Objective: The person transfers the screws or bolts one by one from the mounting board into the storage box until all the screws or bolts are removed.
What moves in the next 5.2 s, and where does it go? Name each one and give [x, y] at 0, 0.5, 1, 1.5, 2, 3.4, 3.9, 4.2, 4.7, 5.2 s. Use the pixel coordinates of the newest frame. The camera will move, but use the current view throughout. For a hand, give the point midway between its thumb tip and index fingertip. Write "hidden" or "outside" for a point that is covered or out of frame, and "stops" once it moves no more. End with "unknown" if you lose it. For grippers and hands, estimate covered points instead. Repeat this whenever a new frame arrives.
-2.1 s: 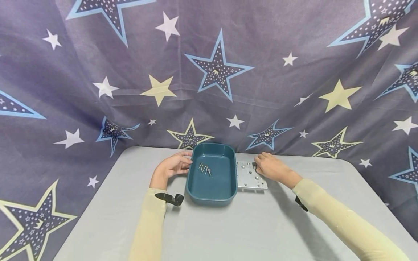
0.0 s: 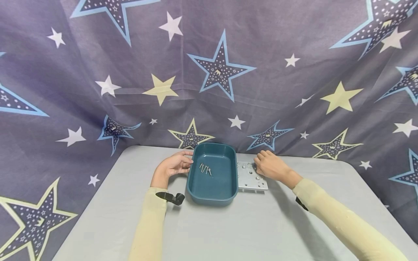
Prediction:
silver metal bolt: [255, 165] [256, 166] [258, 166] [259, 166] [252, 158] [228, 156] [224, 158] [220, 160] [216, 163] [214, 166]
right hand: [252, 163] [253, 164] [255, 164] [256, 162] [251, 158] [227, 154] [224, 154] [219, 154] [213, 158] [210, 161]

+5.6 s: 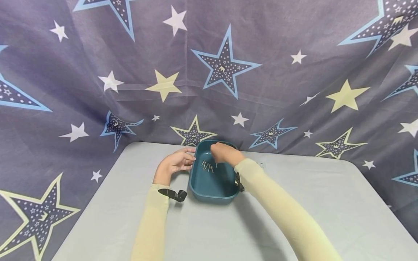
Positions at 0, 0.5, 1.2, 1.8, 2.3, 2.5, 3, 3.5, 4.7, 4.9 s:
right hand: [212, 160] [211, 159] [208, 160] [209, 160] [208, 160] [208, 160] [207, 160] [208, 159] [242, 154] [245, 157]

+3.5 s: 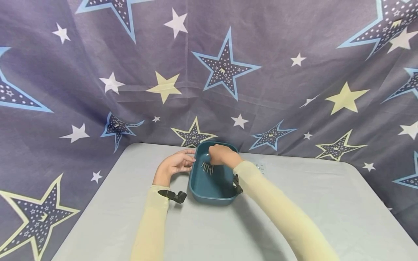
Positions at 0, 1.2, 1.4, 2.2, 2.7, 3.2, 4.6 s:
right hand: [208, 160] [242, 156] [245, 158] [246, 163] stops

